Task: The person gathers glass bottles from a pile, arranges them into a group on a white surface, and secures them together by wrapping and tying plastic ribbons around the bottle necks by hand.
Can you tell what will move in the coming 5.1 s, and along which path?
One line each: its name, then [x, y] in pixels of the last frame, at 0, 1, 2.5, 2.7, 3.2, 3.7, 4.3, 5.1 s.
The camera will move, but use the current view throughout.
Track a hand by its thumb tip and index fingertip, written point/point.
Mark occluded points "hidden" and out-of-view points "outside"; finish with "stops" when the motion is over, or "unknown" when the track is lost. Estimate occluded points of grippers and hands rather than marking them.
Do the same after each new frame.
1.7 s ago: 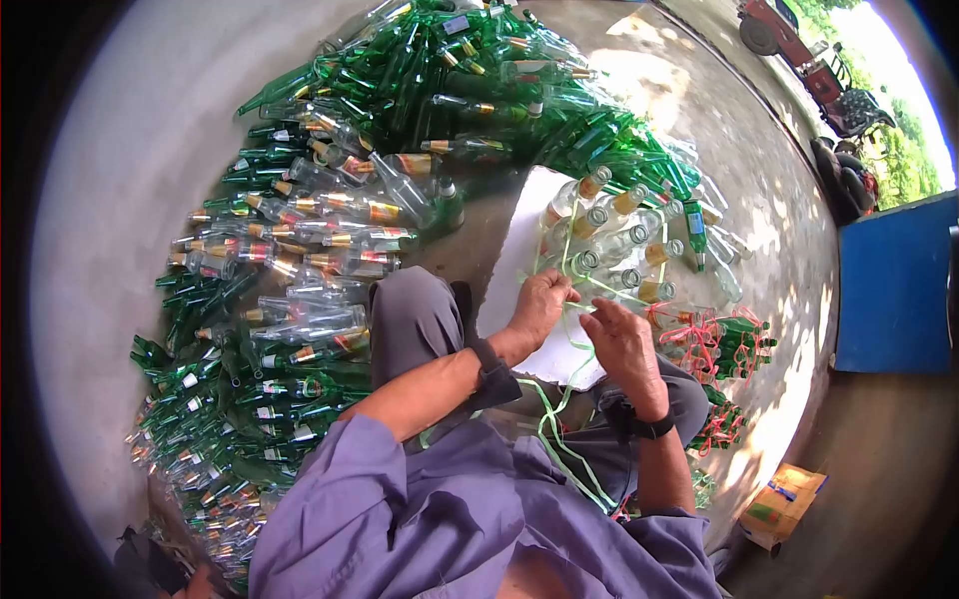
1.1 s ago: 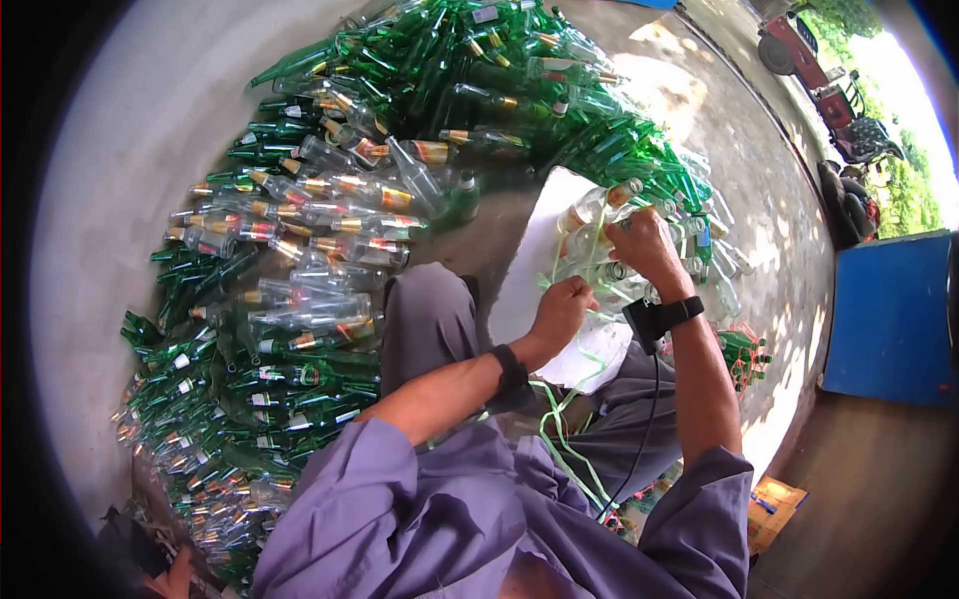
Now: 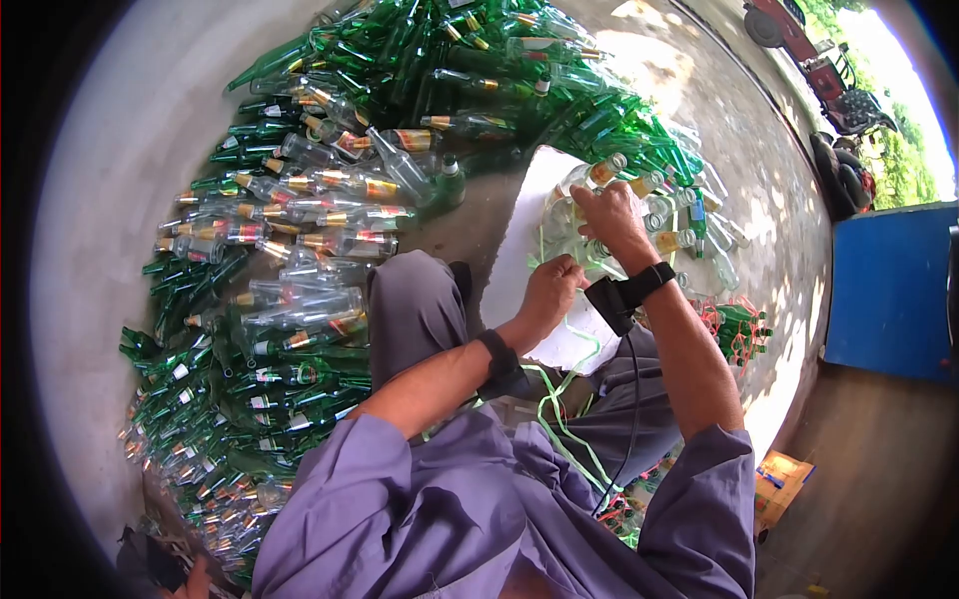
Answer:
right hand: [576, 189]/[587, 213] [668, 234]/[682, 242] [634, 227]/[645, 221] [649, 237]/[662, 237] [649, 241]/[662, 236] [653, 239]/[666, 233] [650, 239]/[661, 213] [649, 244]/[655, 220]

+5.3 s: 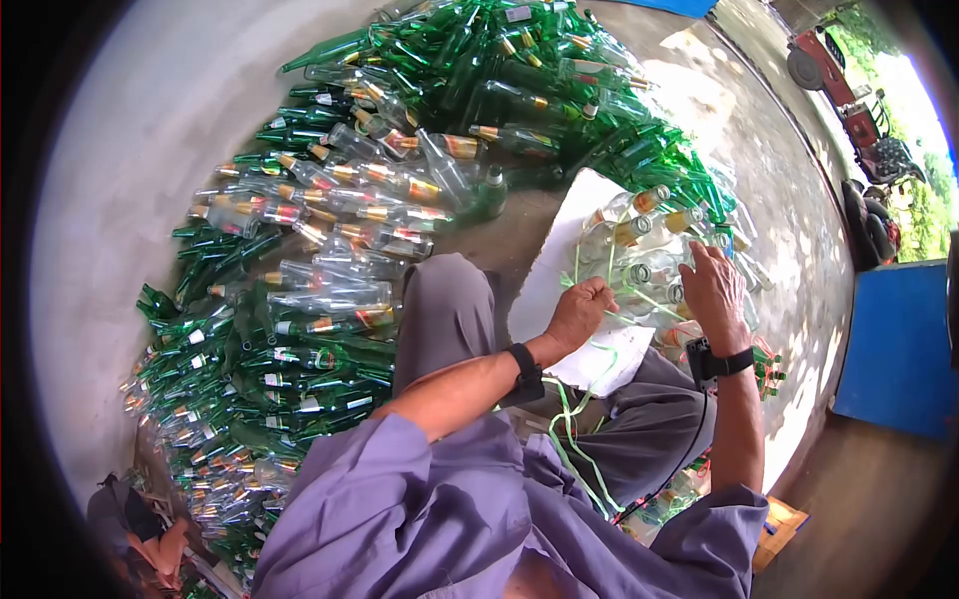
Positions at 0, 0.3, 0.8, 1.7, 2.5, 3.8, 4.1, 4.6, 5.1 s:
left hand: [610, 293]/[609, 307] [608, 291]/[608, 306] [610, 294]/[608, 305] [609, 292]/[607, 304] [617, 307]/[622, 308] [367, 347]/[370, 347] [323, 295]/[311, 285] [293, 305]/[293, 288] [311, 315]/[310, 303]
right hand: [686, 269]/[695, 246] [681, 259]/[692, 257] [683, 262]/[693, 256] [621, 313]/[623, 312] [614, 293]/[604, 297] [613, 297]/[605, 305] stops

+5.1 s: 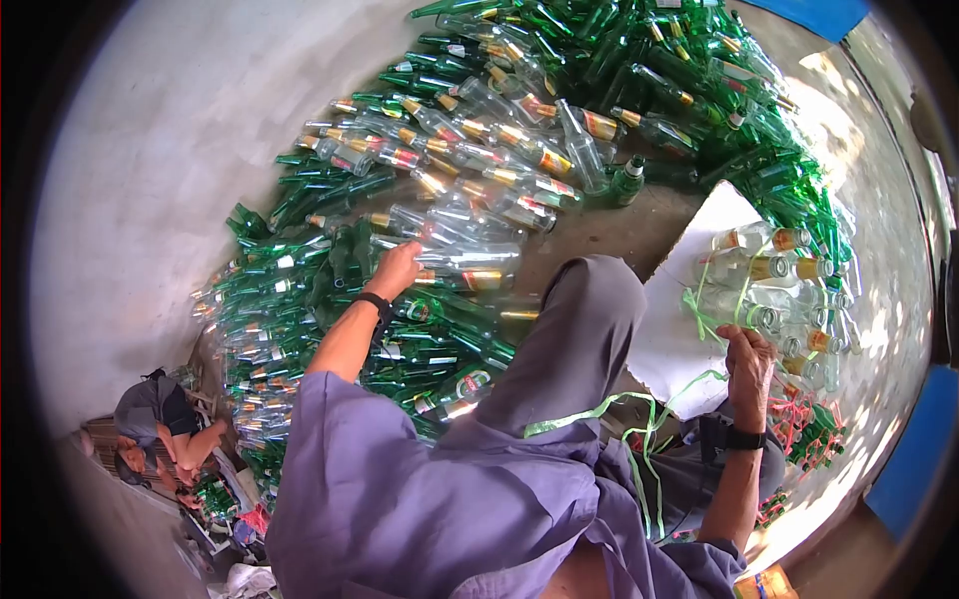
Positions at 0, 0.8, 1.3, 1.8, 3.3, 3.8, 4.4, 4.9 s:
clear glass bottle: [454, 256] [705, 301] [910, 372] [863, 358] [813, 325] stops
left hand: [415, 267]/[417, 254] [571, 212]/[579, 182] [918, 305]/[936, 285] [872, 324]/[888, 314] [774, 337]/[777, 319] [744, 313]/[738, 305] [738, 305]/[733, 307] [740, 305]/[734, 307]
right hand: [732, 329]/[722, 336] [734, 334]/[722, 332] [735, 335]/[723, 334] [737, 336]/[726, 339] [737, 337]/[722, 336] [734, 338]/[719, 336] [724, 347]/[711, 349] [716, 354]/[704, 357]

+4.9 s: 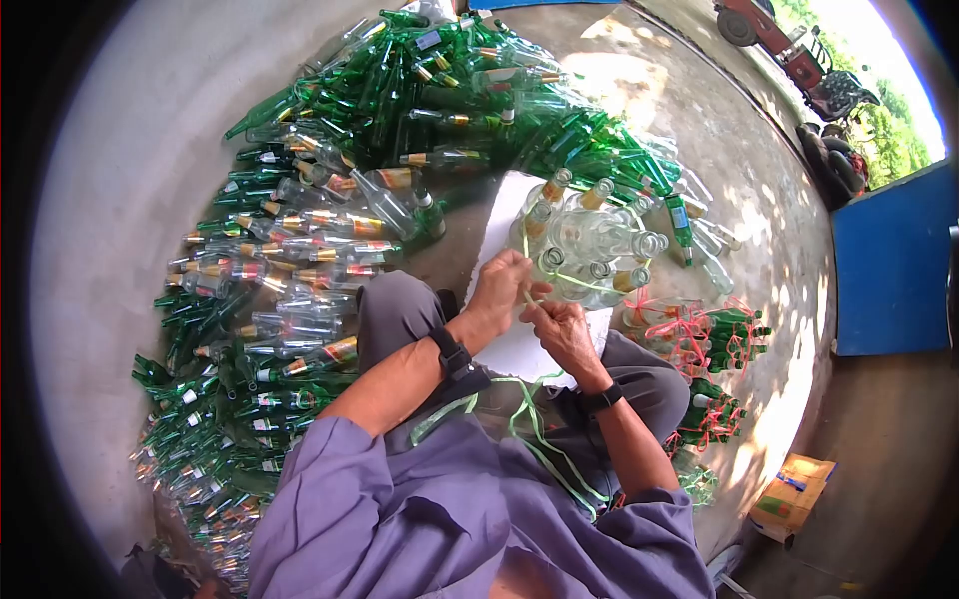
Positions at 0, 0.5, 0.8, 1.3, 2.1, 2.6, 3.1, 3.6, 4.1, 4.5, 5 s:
clear glass bottle: [599, 237] [599, 237] [590, 229] [591, 214] [588, 210] [589, 214] [580, 215] [565, 228] [567, 229] [567, 226] [573, 224]
right hand: [531, 311]/[526, 320] [628, 271]/[679, 226] [607, 237]/[633, 201] [603, 208]/[631, 207] [608, 195]/[636, 180] [614, 202]/[624, 192] [598, 209]/[611, 196] [557, 228]/[579, 224] [556, 226]/[579, 224] [575, 239]/[574, 234] [583, 226]/[597, 238]

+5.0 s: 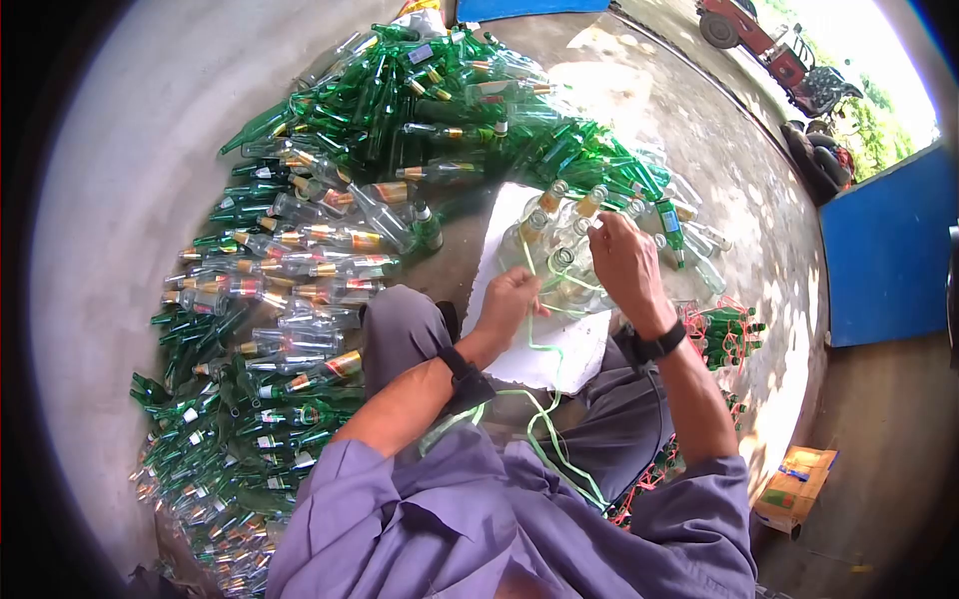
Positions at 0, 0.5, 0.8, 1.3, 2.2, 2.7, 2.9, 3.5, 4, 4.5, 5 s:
light green plastic ribbon: [535, 297] [543, 301] [552, 284] [564, 280] [586, 284] [593, 286] [594, 286] [596, 287] [598, 289] [601, 291] [611, 293]
left hand: [540, 278]/[539, 289] [546, 293]/[558, 300] [548, 294]/[545, 289] [572, 267]/[579, 260] [568, 264]/[574, 256] [571, 266]/[575, 257] [572, 265]/[577, 256] [575, 263]/[579, 259] [574, 263]/[577, 262] [573, 266]/[576, 266] [593, 293]/[624, 268]
right hand: [585, 234]/[598, 244] [537, 283]/[530, 296] [554, 279]/[543, 290] [562, 287]/[554, 291] [598, 282]/[603, 295] [614, 259]/[621, 272] [618, 253]/[623, 262] [615, 265]/[623, 270] [609, 281]/[617, 288] [611, 293]/[608, 300] [611, 295]/[605, 300]

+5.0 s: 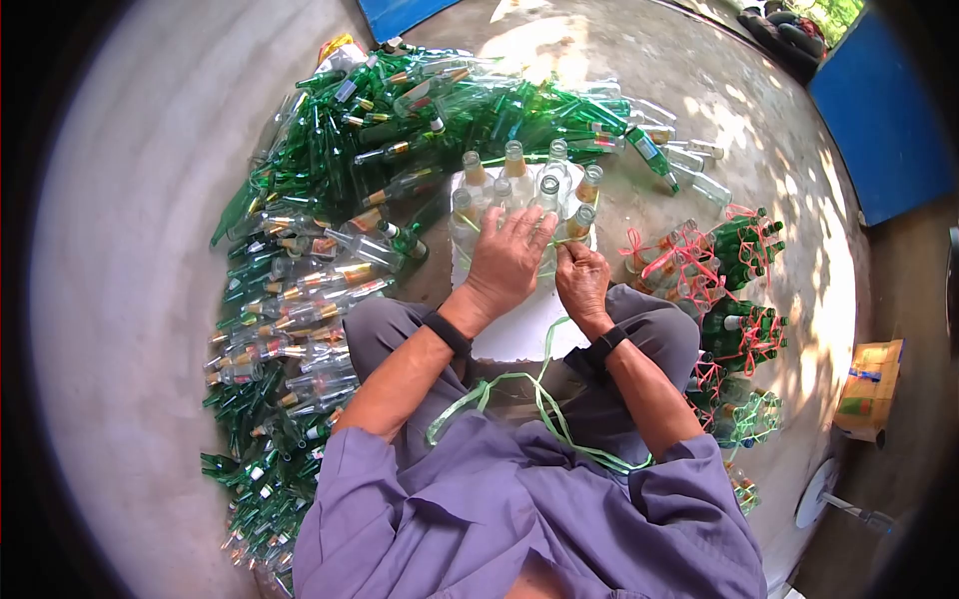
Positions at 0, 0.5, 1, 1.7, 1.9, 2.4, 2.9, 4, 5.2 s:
light green plastic ribbon: [556, 244] [558, 238] [559, 238] [559, 236] [557, 233] [559, 239] [559, 236] [536, 222] [563, 247]
left hand: [534, 250]/[550, 214] [538, 246]/[557, 216] [539, 250]/[552, 214] [548, 244]/[550, 218] [550, 239]/[553, 215] [554, 240]/[568, 216] [556, 239]/[562, 216] [490, 176]/[490, 173] [552, 245]/[554, 212]
right hand: [562, 245]/[560, 252] [562, 252]/[557, 246] [565, 246]/[562, 241] [559, 236]/[558, 246] [553, 237]/[550, 246] [547, 237]/[540, 249] [547, 235]/[541, 255] [549, 237]/[546, 246] [574, 251]/[570, 270]

